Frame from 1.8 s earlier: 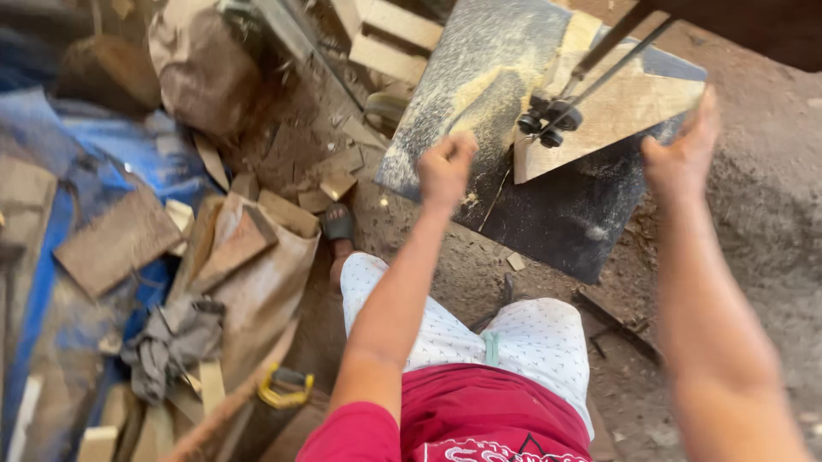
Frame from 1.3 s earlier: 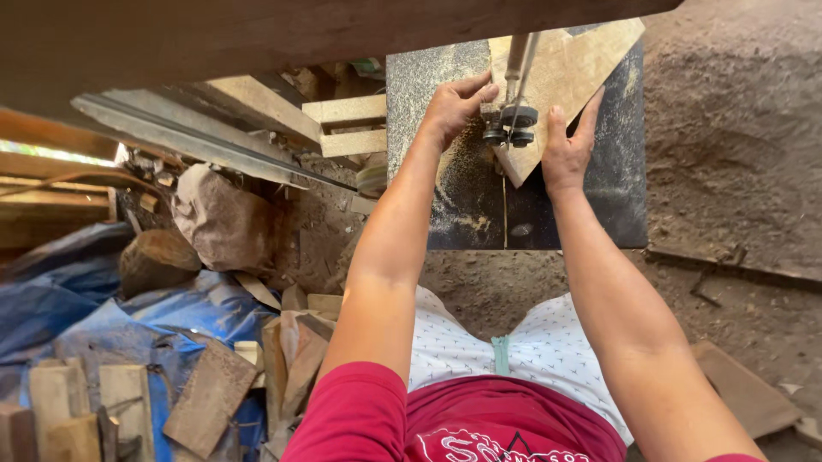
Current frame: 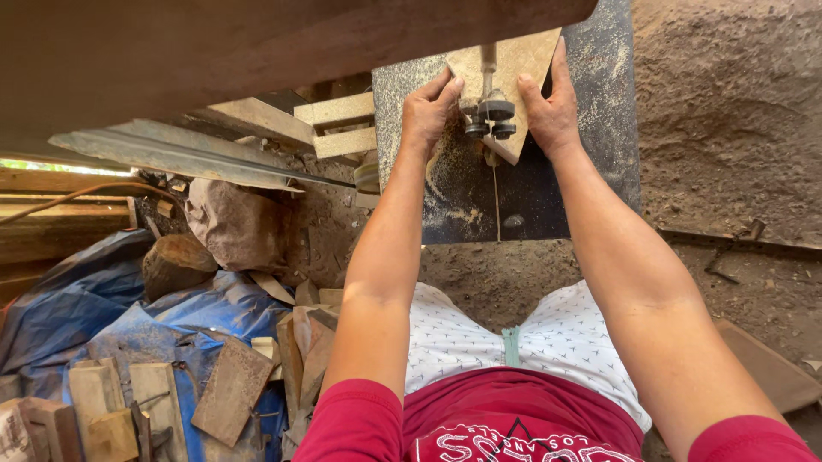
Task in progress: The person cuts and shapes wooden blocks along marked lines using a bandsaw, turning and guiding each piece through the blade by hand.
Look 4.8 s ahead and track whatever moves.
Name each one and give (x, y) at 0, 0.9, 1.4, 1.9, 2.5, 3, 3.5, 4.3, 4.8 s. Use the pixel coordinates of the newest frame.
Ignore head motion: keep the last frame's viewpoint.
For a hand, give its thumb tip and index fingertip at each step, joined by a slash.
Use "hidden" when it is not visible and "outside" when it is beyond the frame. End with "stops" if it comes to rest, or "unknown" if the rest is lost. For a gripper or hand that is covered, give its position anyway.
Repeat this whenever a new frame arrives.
shaped light wooden block: (511, 77) (528, 153) (540, 118) (585, 205) (503, 275) (484, 302) (495, 273) (503, 258) (506, 264)
left hand: (461, 81)/(453, 65) (426, 208)/(402, 178) (457, 289)/(448, 279) (535, 247)/(522, 238) (516, 328)/(468, 290) (480, 352)/(445, 311) (488, 329)/(464, 297) (547, 345)/(474, 306) (555, 348)/(479, 311)
right hand: (522, 80)/(560, 36) (492, 45)/(507, 19) (517, 76)/(547, 46) (616, 192)/(648, 178) (545, 300)/(552, 288) (522, 317)/(538, 288) (523, 293)/(566, 245) (545, 263)/(550, 227) (547, 263)/(552, 229)

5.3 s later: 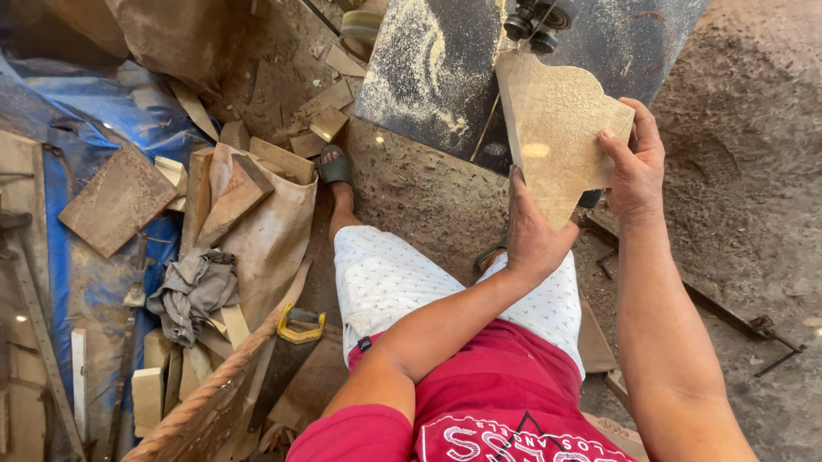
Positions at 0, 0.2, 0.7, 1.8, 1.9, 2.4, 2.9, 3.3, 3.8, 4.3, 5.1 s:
shaped light wooden block: (560, 131) (561, 131) (555, 128) (527, 93) (523, 85) (531, 60) (535, 52) (536, 47) (537, 49) (543, 108) (495, 148)
left hand: (571, 221)/(512, 169) (570, 221)/(513, 168) (578, 216)/(511, 167) (566, 172)/(488, 132) (569, 165)/(487, 127) (579, 142)/(497, 107) (581, 138)/(501, 103) (580, 133)/(502, 98) (575, 135)/(500, 95) (542, 195)/(505, 127) (468, 216)/(443, 159)
right hand: (604, 137)/(621, 102) (604, 136)/(623, 101) (600, 124)/(614, 89) (565, 79)/(574, 43) (565, 68)/(573, 32) (569, 40)/(575, 1) (574, 30)/outside (573, 29)/outside (576, 29)/outside (577, 109)/(598, 82) (520, 171)/(537, 140)

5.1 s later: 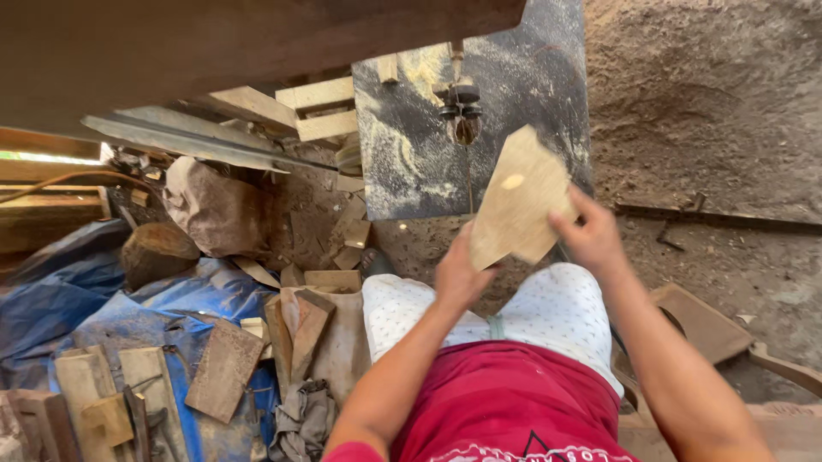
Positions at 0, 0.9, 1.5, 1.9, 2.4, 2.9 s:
shaped light wooden block: (521, 199) (409, 188) (387, 147) (379, 112) (385, 62) (392, 53)
left hand: (504, 265)/(473, 215) (345, 214)/(363, 163) (326, 175)/(346, 120) (327, 146)/(339, 88) (346, 112)/(340, 48) (359, 108)/(347, 46)
right hand: (550, 217)/(562, 187) (424, 225)/(460, 184) (402, 180)/(438, 146) (393, 140)/(429, 110) (408, 84)/(431, 50) (419, 70)/(433, 35)

